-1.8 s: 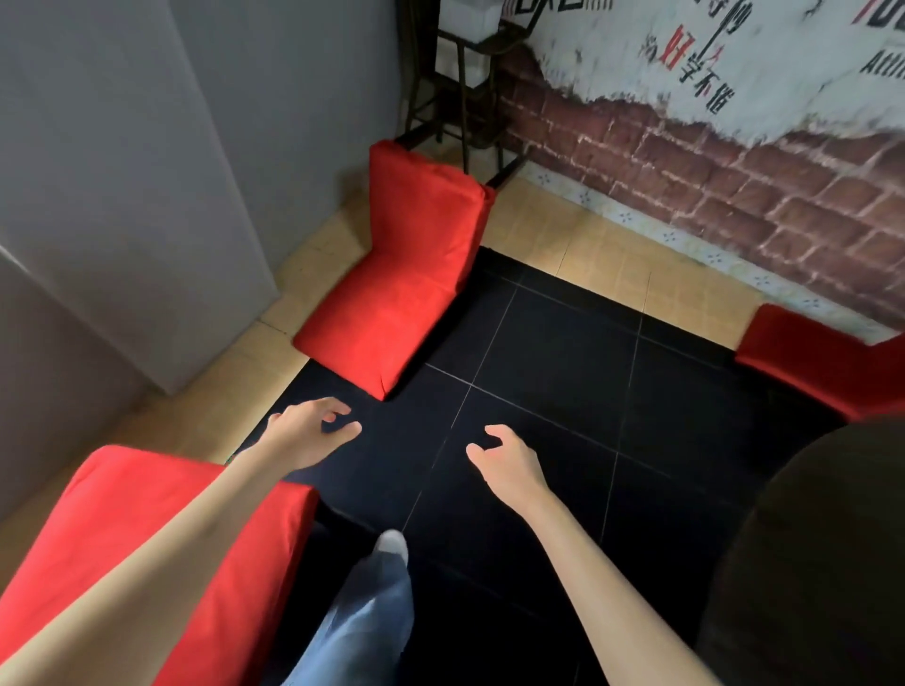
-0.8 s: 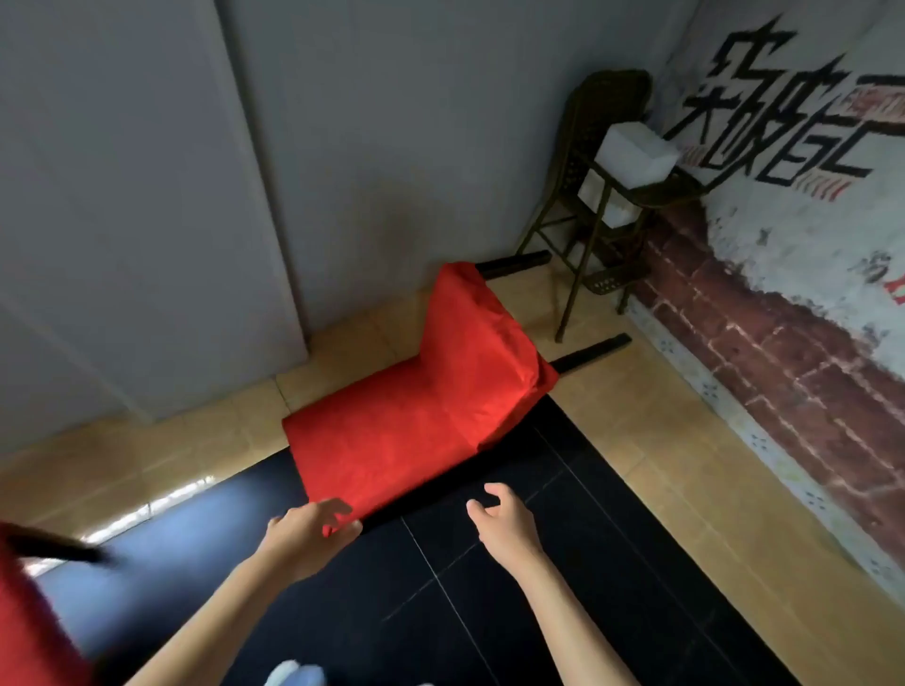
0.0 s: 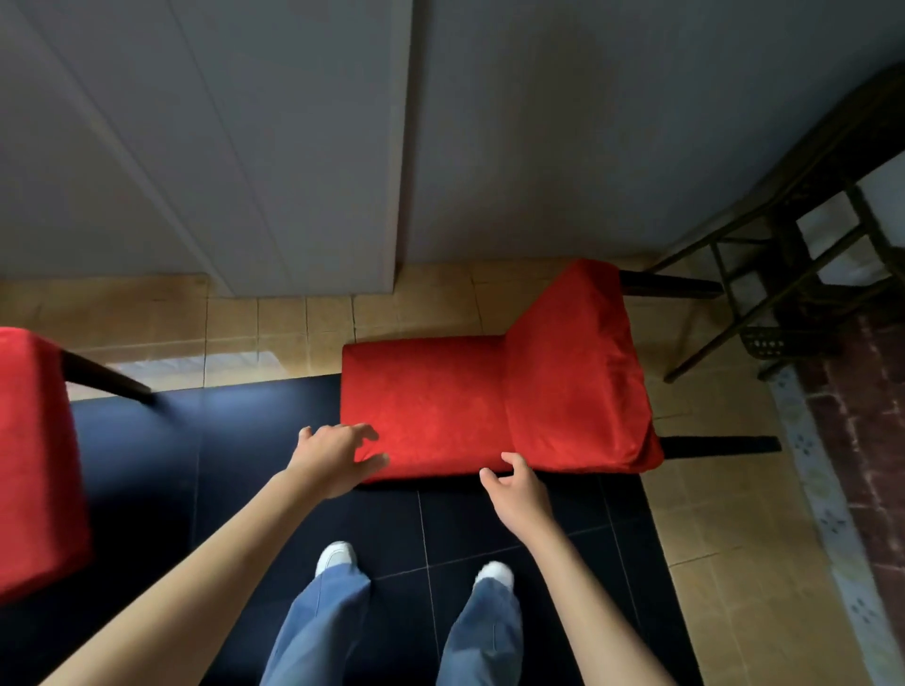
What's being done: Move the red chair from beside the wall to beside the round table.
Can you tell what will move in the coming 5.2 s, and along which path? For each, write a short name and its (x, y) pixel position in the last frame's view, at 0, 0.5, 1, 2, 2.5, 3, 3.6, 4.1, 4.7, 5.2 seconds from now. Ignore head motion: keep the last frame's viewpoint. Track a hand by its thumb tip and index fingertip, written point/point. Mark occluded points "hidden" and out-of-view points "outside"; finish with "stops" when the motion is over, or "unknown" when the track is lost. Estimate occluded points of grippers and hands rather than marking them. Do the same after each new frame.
red covered chair: (495, 400) (495, 400) (495, 400) (495, 400) (499, 403) (498, 403) (499, 403) (500, 405) (500, 417) (493, 435)
left hand: (387, 451)/(376, 432) (447, 474)/(429, 461) (425, 488)/(404, 478) (424, 464)/(387, 476) (423, 455)/(386, 478) (422, 452)/(388, 483) (423, 452)/(382, 482) (424, 453)/(382, 482) (421, 469)/(376, 507) (407, 489)/(355, 537)
right hand: (482, 467)/(497, 452) (510, 475)/(517, 459) (473, 482)/(485, 469) (466, 463)/(501, 458) (461, 457)/(503, 458) (467, 454)/(504, 474) (468, 448)/(498, 467) (467, 449)/(494, 465) (468, 461)/(513, 486) (459, 480)/(505, 511)

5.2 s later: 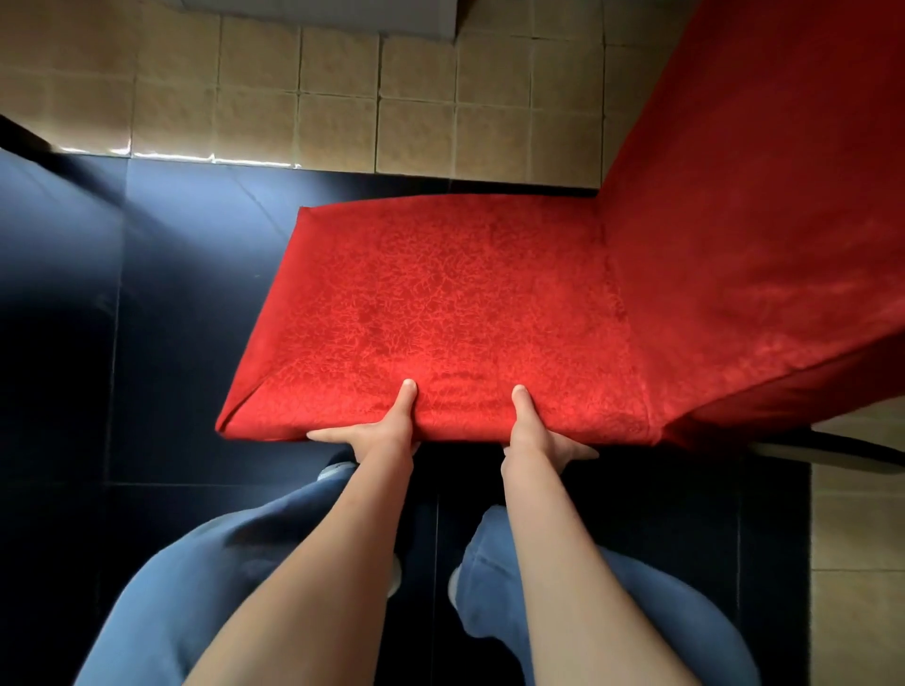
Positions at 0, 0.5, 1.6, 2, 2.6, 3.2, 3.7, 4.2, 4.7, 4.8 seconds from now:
red covered chair: (601, 311) (567, 349) (569, 243) (586, 179) (587, 167) (572, 155) (482, 107) (458, 126) (472, 147) (480, 147)
left hand: (411, 377)/(311, 437) (357, 416)/(236, 486) (339, 291)/(220, 373) (345, 199)/(258, 282) (346, 189)/(294, 278) (324, 257)/(158, 254) (89, 310)/(107, 246) (136, 333)/(141, 250) (129, 334)/(132, 263) (129, 329)/(126, 268)
right hand: (515, 382)/(589, 453) (476, 417)/(539, 484) (467, 287)/(605, 351) (466, 189)/(618, 207) (465, 190)/(619, 206) (456, 218)/(552, 171) (235, 278)/(283, 188) (229, 313)/(279, 195) (273, 299)/(304, 199) (271, 296)/(307, 206)

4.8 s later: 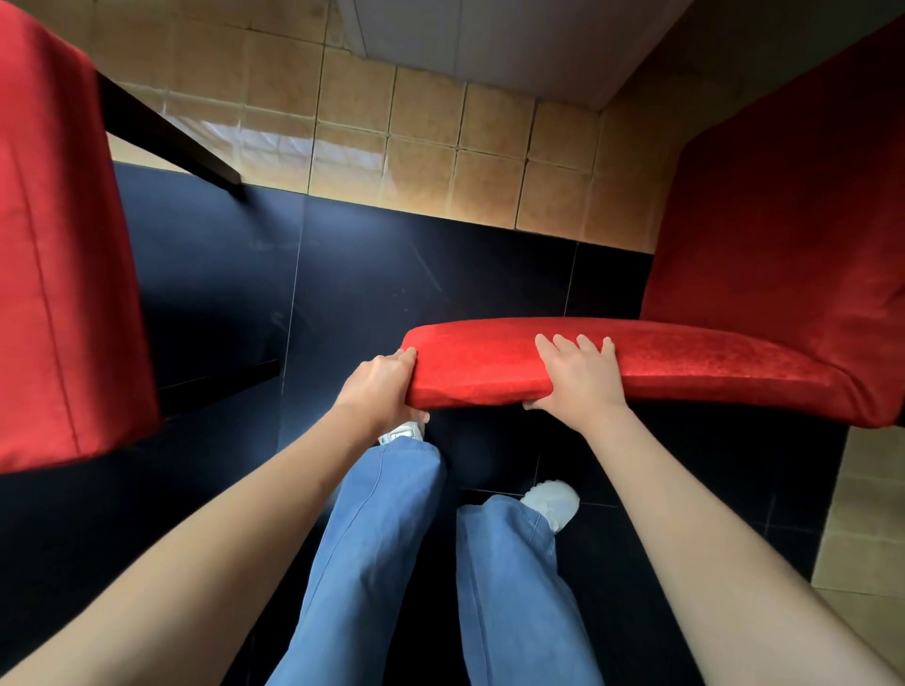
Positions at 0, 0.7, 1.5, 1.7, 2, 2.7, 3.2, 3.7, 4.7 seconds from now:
red covered chair: (721, 361) (782, 355) outside outside outside hidden outside hidden hidden
left hand: (425, 417)/(410, 364) (408, 366)/(406, 334) (633, 351)/(591, 79) (834, 448)/(760, 157) unknown
right hand: (520, 402)/(541, 330) (539, 369)/(577, 319) (741, 363)/(837, 290) (825, 406)/outside outside outside outside unknown

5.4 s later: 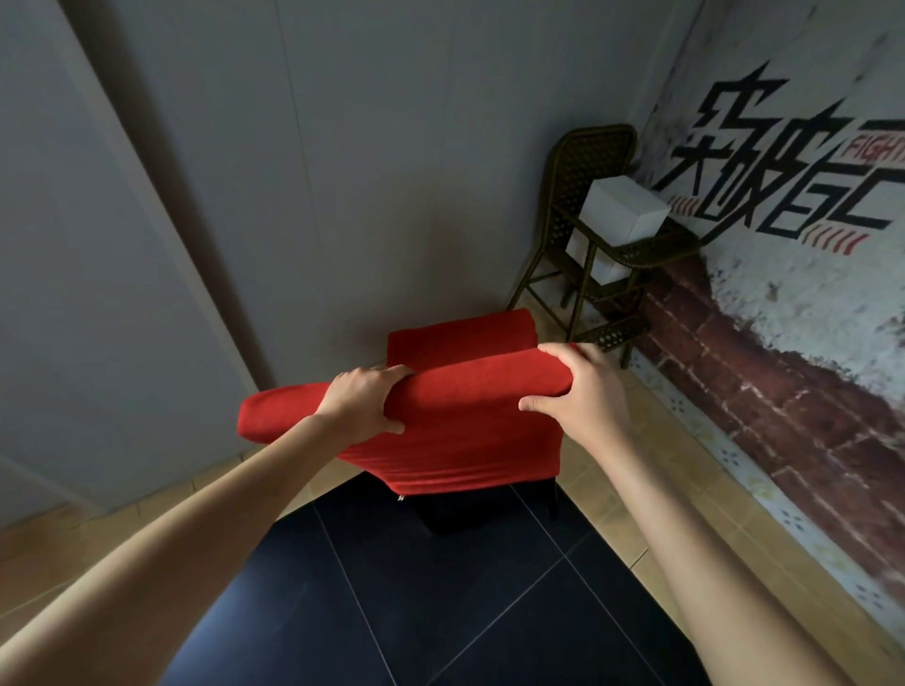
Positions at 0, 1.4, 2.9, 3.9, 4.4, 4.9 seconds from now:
red covered chair: (452, 417) (444, 439) (724, 609) hidden hidden hidden
left hand: (404, 429)/(411, 365) (437, 450)/(452, 389) outside outside outside outside
right hand: (515, 400)/(539, 343) (532, 487)/(577, 446) outside unknown

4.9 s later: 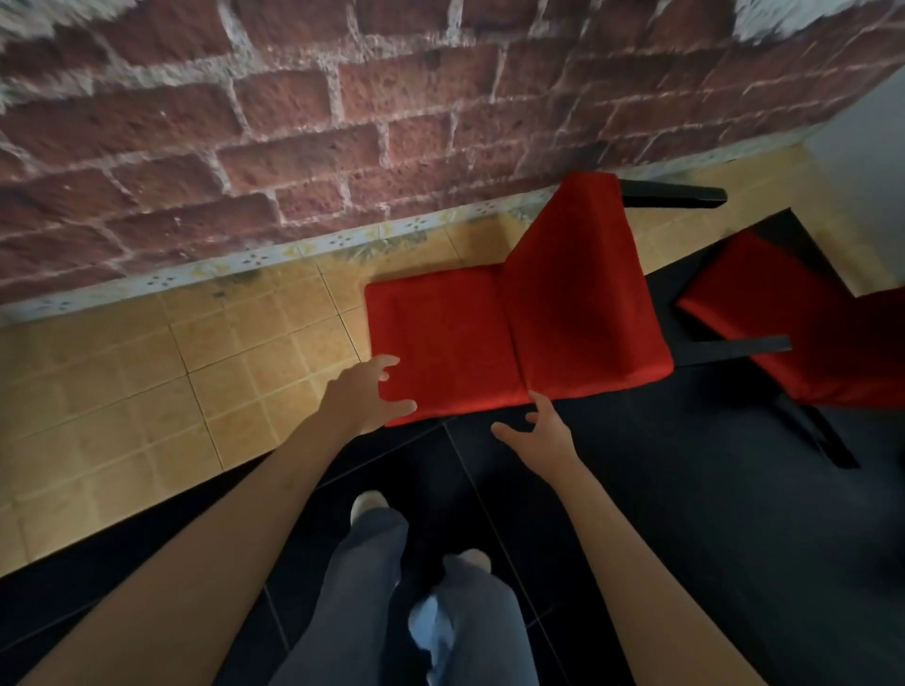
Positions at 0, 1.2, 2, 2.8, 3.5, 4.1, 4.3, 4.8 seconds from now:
red covered chair: (509, 325) (509, 325) (505, 339) (506, 339) (505, 339) (502, 343) (498, 349) (495, 354)
left hand: (416, 401)/(395, 356) (445, 406)/(424, 385) (446, 393)/(406, 416) (440, 388)/(404, 423) (439, 387)/(404, 422) (432, 388)/(395, 426) (424, 396)/(387, 433) (421, 401)/(389, 439)
right hand: (492, 422)/(531, 389) (472, 402)/(492, 380) (476, 390)/(519, 397) (477, 386)/(523, 402) (485, 381)/(524, 403) (479, 382)/(520, 405) (472, 388)/(515, 412) (475, 393)/(522, 414)

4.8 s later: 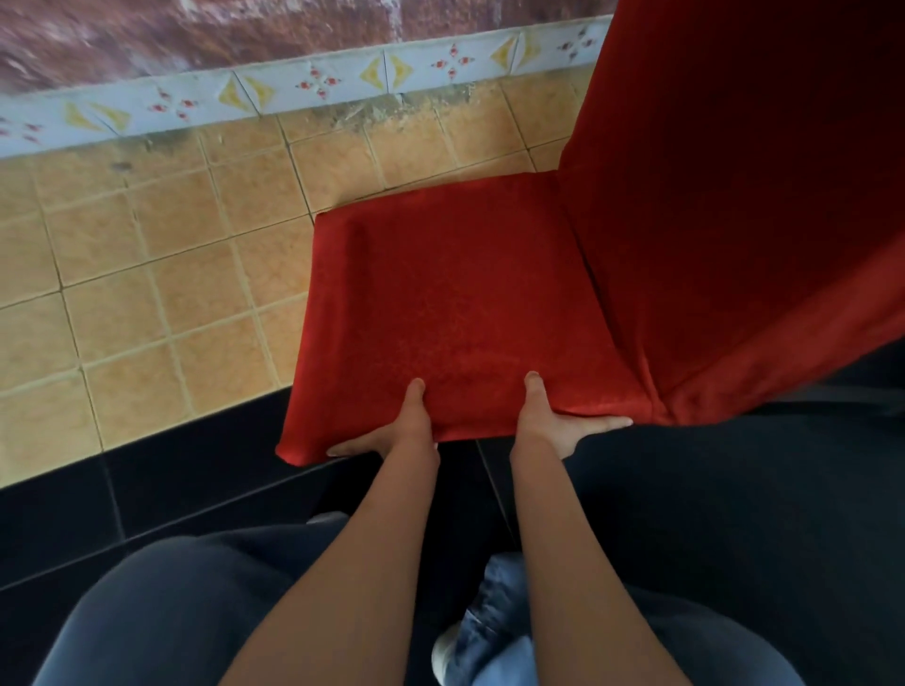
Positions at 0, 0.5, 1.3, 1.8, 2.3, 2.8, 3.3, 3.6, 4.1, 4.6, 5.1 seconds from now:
red covered chair: (580, 294) (580, 273) (524, 293) (492, 297) (477, 259) (480, 233) (453, 213) (457, 218) (469, 225) (466, 234) (468, 235)
left hand: (419, 375)/(355, 438) (412, 357)/(344, 430) (351, 403)/(314, 462) (310, 413)/(251, 501) (293, 374)/(260, 458) (295, 365)/(257, 452) (274, 361)/(136, 466) (326, 413)/(240, 349) (381, 439)/(333, 307) (367, 436)/(337, 314) (338, 444)/(332, 353)
right hand: (528, 371)/(625, 426) (532, 344)/(639, 408) (468, 384)/(593, 435) (443, 386)/(576, 438) (431, 339)/(581, 377) (448, 341)/(539, 272) (442, 417)/(446, 283) (438, 411)/(443, 283) (464, 411)/(439, 295) (505, 411)/(471, 311) (493, 420)/(451, 302)

